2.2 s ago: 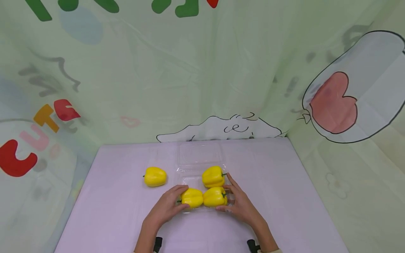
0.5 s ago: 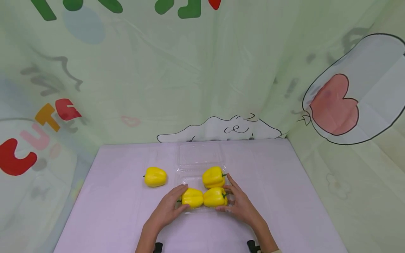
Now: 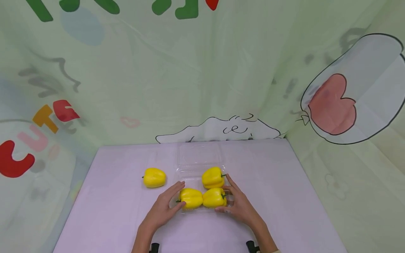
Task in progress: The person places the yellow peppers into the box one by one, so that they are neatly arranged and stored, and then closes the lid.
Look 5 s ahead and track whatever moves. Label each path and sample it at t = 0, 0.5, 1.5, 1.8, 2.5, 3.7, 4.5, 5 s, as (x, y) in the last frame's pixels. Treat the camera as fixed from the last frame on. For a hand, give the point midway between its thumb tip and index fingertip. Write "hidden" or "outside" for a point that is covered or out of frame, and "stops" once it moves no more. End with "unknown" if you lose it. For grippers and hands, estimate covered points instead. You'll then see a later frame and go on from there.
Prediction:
yellow bell pepper: (155, 178) (155, 178) (155, 178) (154, 178) (156, 179) (159, 178) (180, 175) (188, 176)
left hand: (195, 193) (168, 178) (162, 177) (161, 178) (161, 178) (168, 178) (187, 177) (196, 178)

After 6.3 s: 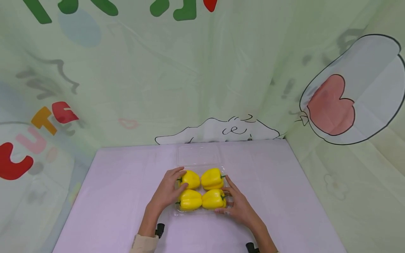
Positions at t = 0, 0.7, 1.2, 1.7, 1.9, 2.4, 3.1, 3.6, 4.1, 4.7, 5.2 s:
left hand: (197, 179) (195, 177) (194, 178) (194, 178) (194, 177) (186, 169) (185, 163) stops

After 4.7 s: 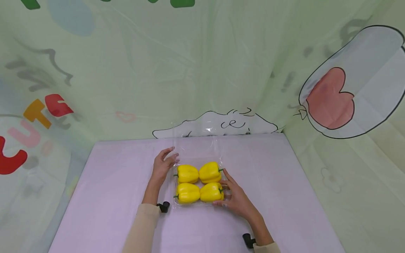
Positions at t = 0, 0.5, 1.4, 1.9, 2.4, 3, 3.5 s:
clear plastic clamshell box: (199, 168) (199, 169) (200, 180) (200, 183) stops
left hand: (184, 152) (183, 154) (179, 176) (183, 191) (184, 195) stops
right hand: (223, 190) (223, 190) (224, 191) (225, 191) (224, 192) (235, 190) (235, 195)

